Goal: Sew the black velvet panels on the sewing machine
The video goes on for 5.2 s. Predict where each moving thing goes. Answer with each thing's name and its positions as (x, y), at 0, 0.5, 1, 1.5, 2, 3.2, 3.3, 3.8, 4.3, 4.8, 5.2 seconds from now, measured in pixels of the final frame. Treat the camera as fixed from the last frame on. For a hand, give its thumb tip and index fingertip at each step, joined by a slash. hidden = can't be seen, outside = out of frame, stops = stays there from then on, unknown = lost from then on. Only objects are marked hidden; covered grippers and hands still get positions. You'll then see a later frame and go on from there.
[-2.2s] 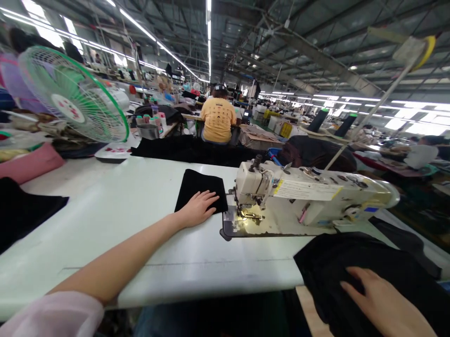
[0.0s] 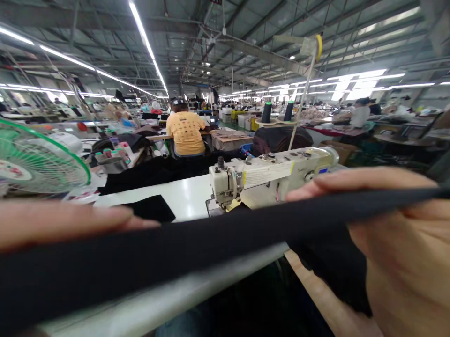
black velvet panel: (221, 239) (215, 279) (210, 262) (216, 249) (217, 240) (205, 230) (204, 240) (207, 266) (207, 251) (205, 239) (202, 217)
right hand: (327, 200)/(324, 191) (253, 264)/(263, 275) (232, 229)/(237, 233) (254, 218)/(253, 215) (255, 214)/(258, 210) (251, 241)/(250, 234) (243, 263)/(242, 261) (251, 268)/(243, 273) (247, 265)/(240, 270) (250, 266)/(237, 267) (241, 238)/(229, 236)

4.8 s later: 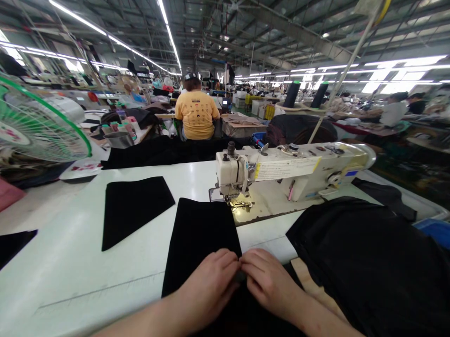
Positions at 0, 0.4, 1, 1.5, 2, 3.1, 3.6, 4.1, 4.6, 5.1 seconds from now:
black velvet panel: (202, 242) (201, 213) (194, 190) (171, 194) (152, 204) stops
black velvet panel: hidden hidden hidden (352, 237) (369, 265) (265, 246) (244, 265) (225, 282) (220, 255) (223, 254)
left hand: (231, 268)/(242, 262) (224, 242)/(237, 239) (218, 204)/(224, 203) (191, 215)/(190, 196) (213, 237)/(216, 213) (230, 196)/(217, 212) unknown
right hand: (251, 272)/(236, 272) (243, 237)/(230, 233) (242, 227)/(231, 217) (335, 254)/(336, 258) (359, 239)/(360, 244) (293, 217)/(289, 213) unknown

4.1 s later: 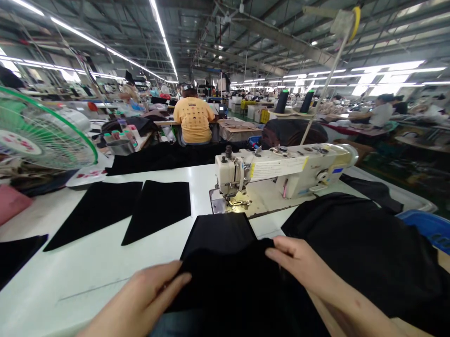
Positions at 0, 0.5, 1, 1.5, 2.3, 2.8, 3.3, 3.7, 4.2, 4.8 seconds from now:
black velvet panel: (226, 265) (221, 248) (222, 244) (224, 238) (224, 232) (232, 230) (200, 231) (201, 255) (208, 245) (205, 225)
left hand: (189, 277)/(181, 292) (198, 223)/(199, 222) (198, 222)/(199, 212) (191, 211)/(190, 211) (190, 211)/(177, 213) (191, 216)/(171, 224) (185, 180)/(177, 184) (219, 207)/(215, 206) (222, 203)/(222, 201) (228, 241)/(234, 239)
right hand: (265, 249)/(278, 268) (245, 223)/(247, 223) (256, 218)/(256, 213) (264, 211)/(264, 206) (266, 209)/(267, 210) (270, 207)/(271, 210) (253, 248)/(252, 247) (248, 262)/(239, 265) stops

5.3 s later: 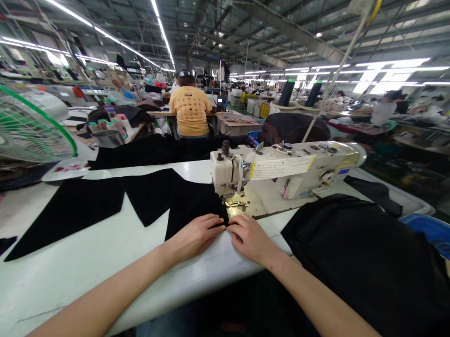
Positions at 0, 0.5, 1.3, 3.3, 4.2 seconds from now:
black velvet panel: (195, 206) (188, 189) (147, 205) (140, 212) (140, 212)
black velvet panel: hidden hidden (351, 254) (218, 266) (220, 253)
left hand: (217, 235)/(228, 231) (216, 207)/(222, 207) (181, 217)/(179, 205) unknown
right hand: (234, 233)/(225, 234) (231, 221)/(225, 214) (350, 234)/(350, 237) (252, 245)/(257, 257) (259, 219)/(255, 211)

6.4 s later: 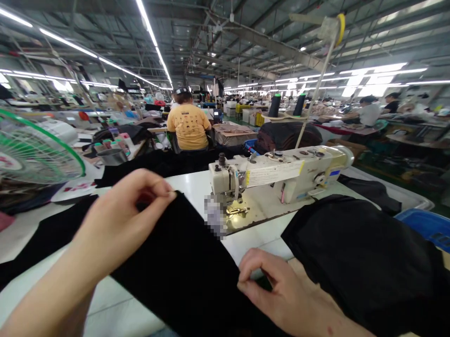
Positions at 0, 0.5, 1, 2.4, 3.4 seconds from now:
black velvet panel: (122, 204) (122, 204) (122, 204) (122, 204) (96, 201)
black velvet panel: (148, 223) (148, 223) (148, 223) (148, 223) (119, 181)
black velvet panel: (184, 267) (202, 270) (203, 265) (191, 202) (144, 215)
left hand: (175, 197)/(163, 198) (216, 216)/(214, 215) (220, 211)/(219, 210) (216, 217)/(222, 212) (110, 169)/(121, 161)
right hand: (241, 281)/(243, 285) (248, 270)/(243, 279) (247, 274)/(237, 278) (235, 243)/(227, 233) (236, 256)/(229, 245)

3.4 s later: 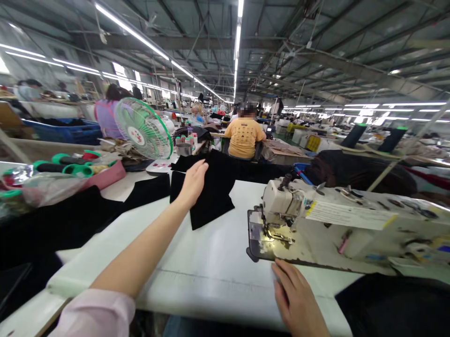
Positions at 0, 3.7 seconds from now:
right hand: (277, 282)/(271, 266) (270, 272)/(272, 264)

